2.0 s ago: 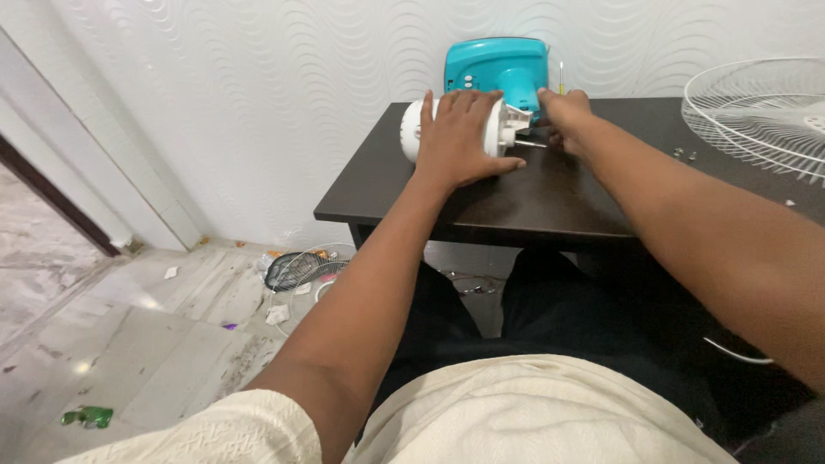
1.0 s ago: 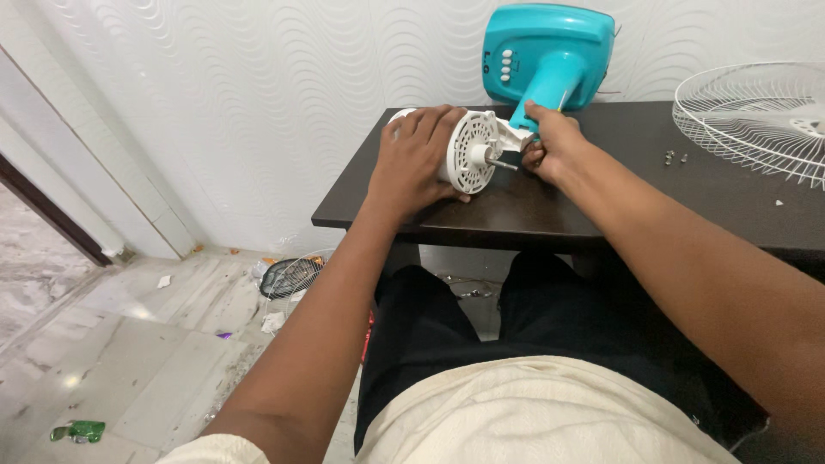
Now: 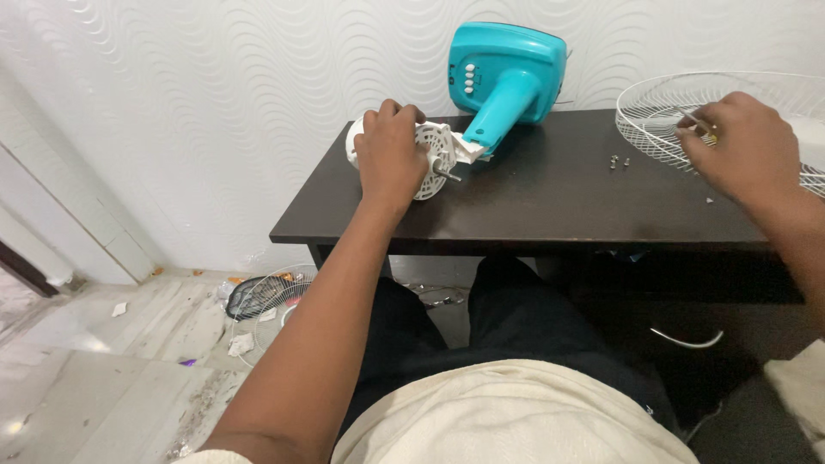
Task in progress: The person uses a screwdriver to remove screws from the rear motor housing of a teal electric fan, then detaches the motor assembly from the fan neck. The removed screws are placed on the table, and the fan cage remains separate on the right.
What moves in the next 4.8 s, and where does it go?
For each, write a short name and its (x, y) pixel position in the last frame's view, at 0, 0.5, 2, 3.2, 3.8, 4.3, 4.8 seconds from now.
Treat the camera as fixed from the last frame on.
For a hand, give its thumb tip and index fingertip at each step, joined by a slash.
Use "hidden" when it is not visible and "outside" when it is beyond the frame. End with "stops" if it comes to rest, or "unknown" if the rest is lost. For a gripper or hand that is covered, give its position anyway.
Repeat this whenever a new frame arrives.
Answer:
yellow-handled screwdriver: (704, 128) (687, 142) (723, 157) (718, 157) (602, 163) (514, 135) (465, 136)
left hand: (423, 147)/(421, 121) (589, 184)/(585, 170) (630, 152)/(621, 129) (637, 151)/(614, 123) (542, 161)/(536, 150) (436, 167)/(417, 124) (411, 160)/(410, 119)
right hand: (678, 136)/(699, 131) (671, 151)/(682, 136) (714, 164)/(719, 155) (709, 164)/(712, 154) (571, 167)/(573, 171) (489, 133)/(489, 144) (447, 145)/(447, 126)

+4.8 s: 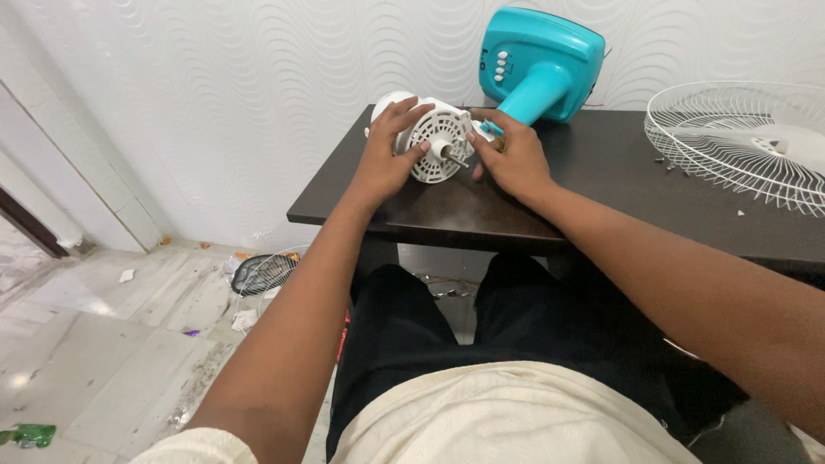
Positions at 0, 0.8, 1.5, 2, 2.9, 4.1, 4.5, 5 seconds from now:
white perforated round motor cover: (438, 144) (424, 140) (424, 143) (441, 152) (749, 154) (745, 165) stops
yellow-handled screwdriver: (487, 128) (465, 121) (480, 133) (481, 124) (805, 130) (448, 159) (463, 141) (478, 140)
left hand: (429, 149)/(431, 106) (414, 134)/(390, 132) (406, 154)/(386, 146) (426, 176)/(411, 173) (433, 185)/(422, 169) (421, 175)/(387, 96) (421, 181)/(393, 99) (426, 183)/(389, 101)
right hand: (468, 136)/(470, 116) (440, 124)/(464, 107) (456, 144)/(464, 132) (465, 131)/(460, 117) (774, 174)/(779, 160) (429, 161)/(441, 175) (446, 137)/(448, 159) (464, 136)/(464, 159)

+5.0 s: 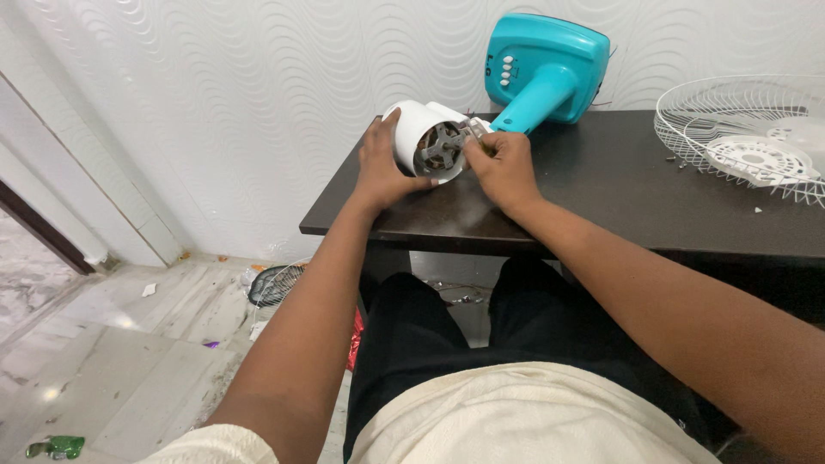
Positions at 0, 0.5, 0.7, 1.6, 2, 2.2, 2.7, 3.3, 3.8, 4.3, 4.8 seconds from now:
teal fan body with white motor: (531, 103) (532, 107) (533, 110) (514, 101) (514, 101) (517, 100) (506, 100) (494, 100) (484, 60) (546, 93) (572, 117)
yellow-handled screwdriver: (482, 143) (465, 156) (467, 158) (512, 189) (513, 187) (514, 184) (561, 162) (537, 149) (520, 115) (545, 173) (591, 205)
left hand: (433, 187)/(394, 109) (433, 163)/(387, 105) (432, 167)/(392, 101) (416, 154)/(406, 111) (416, 154)/(413, 108) (414, 163)/(415, 104) (429, 181)/(450, 104) (427, 183)/(441, 113) (435, 175)/(438, 94) (422, 198)/(432, 114) (393, 186)/(442, 122)
right hand: (468, 140)/(469, 163) (450, 156)/(468, 172) (455, 157)/(461, 181) (505, 133)/(504, 149) (506, 132)/(499, 144) (508, 134)/(502, 139) (539, 96)/(541, 120) (505, 100)/(513, 118) (499, 53)/(504, 73) (540, 109)/(540, 127) (554, 136)/(547, 166)

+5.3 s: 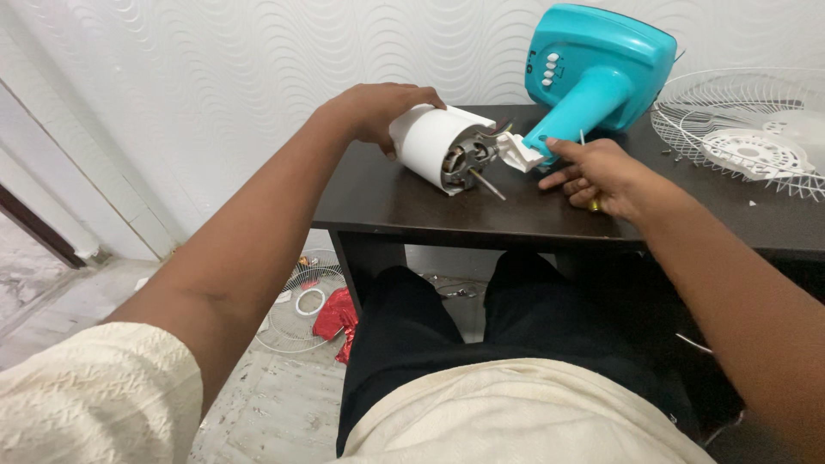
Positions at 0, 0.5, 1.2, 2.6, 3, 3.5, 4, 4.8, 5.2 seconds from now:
teal fan body with white motor: (576, 112) (556, 109) (542, 112) (535, 126) (537, 124) (538, 118) stops
yellow-handled screwdriver: (594, 204) (560, 201) (545, 130) (512, 108) (513, 114) (505, 104) (505, 86) (519, 84) (513, 84)
left hand: (386, 158)/(436, 108) (512, 152)/(503, 123) (505, 168)/(485, 134) (505, 169)/(489, 138) (506, 168)/(490, 139) (512, 155)/(484, 137) (512, 88)/(509, 81) (528, 91)/(507, 78) (509, 87)/(512, 71)
right hand: (550, 143)/(552, 164) (522, 145)/(522, 164) (547, 141)/(543, 125) (518, 119)/(507, 112) (505, 106)/(535, 100) (496, 74)/(491, 69) (504, 62)/(515, 40) (514, 68)/(524, 37) (521, 63)/(518, 42)

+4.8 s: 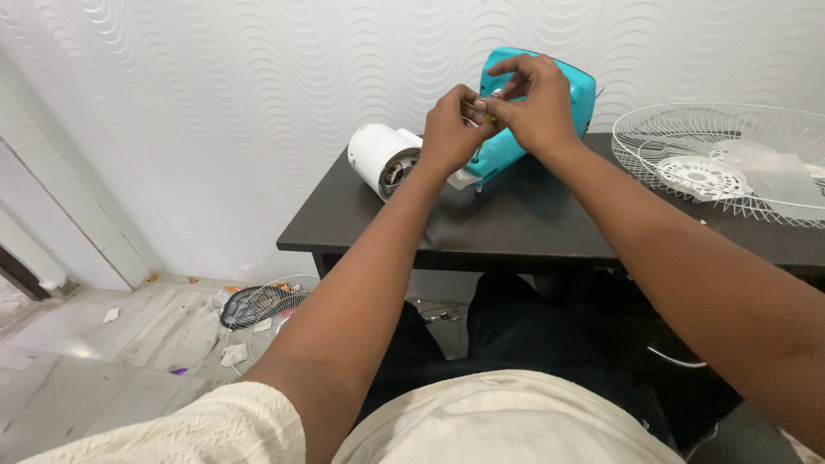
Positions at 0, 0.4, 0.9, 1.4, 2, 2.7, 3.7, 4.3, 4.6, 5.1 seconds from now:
yellow-handled screwdriver: (490, 119) (485, 118) (479, 120) (482, 113) (480, 122) (477, 118) (480, 115) (479, 121) (479, 110) (446, 89)
left hand: (499, 125)/(480, 113) (482, 121)/(484, 106) (488, 112)/(488, 100) (493, 123)/(488, 113) (492, 132)/(478, 128) (488, 134)/(466, 125) (488, 121)/(485, 108) (490, 135)/(468, 128) (488, 122)/(481, 112) (454, 94)/(445, 92)
right hand: (485, 104)/(493, 77) (491, 100)/(488, 81) (484, 93)/(476, 68) (489, 97)/(476, 84) (483, 102)/(477, 91) (479, 100)/(474, 81) (480, 92)/(470, 71) (477, 100)/(484, 88) (485, 95)/(473, 75) (482, 197)/(501, 195)

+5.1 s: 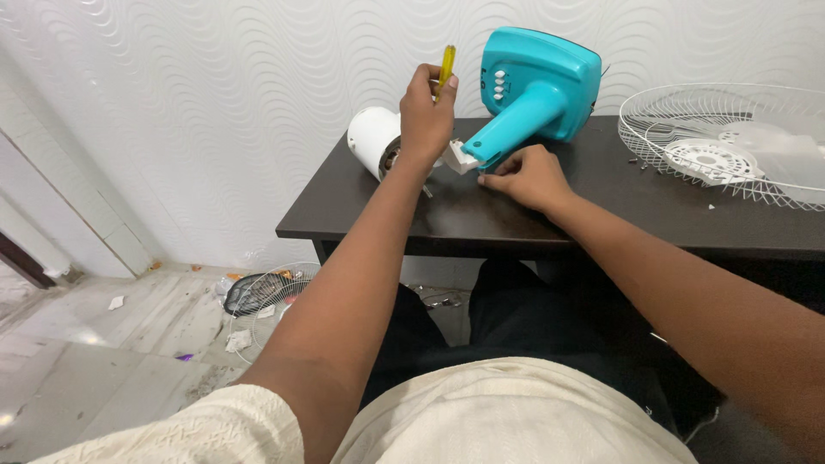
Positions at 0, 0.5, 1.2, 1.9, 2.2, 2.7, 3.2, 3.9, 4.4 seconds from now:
yellow-handled screwdriver: (446, 70) (475, 92) (543, 168) (544, 174) (556, 176) (551, 214) (503, 183) stops
left hand: (454, 75)/(445, 74) (482, 99)/(472, 95) (546, 180)/(536, 169) (543, 189)/(536, 178) (551, 188)/(545, 172) (472, 120)/(467, 113) (482, 130)/(470, 137) (488, 119)/(470, 140) (490, 141)/(485, 135)
right hand: (484, 182)/(503, 179) (497, 184)/(505, 182) (666, 167)/(671, 160) (608, 192)/(605, 173) (552, 172)/(551, 173) (516, 163)/(500, 170) (501, 154)/(499, 170) (501, 143)/(513, 175) (501, 147)/(502, 168)

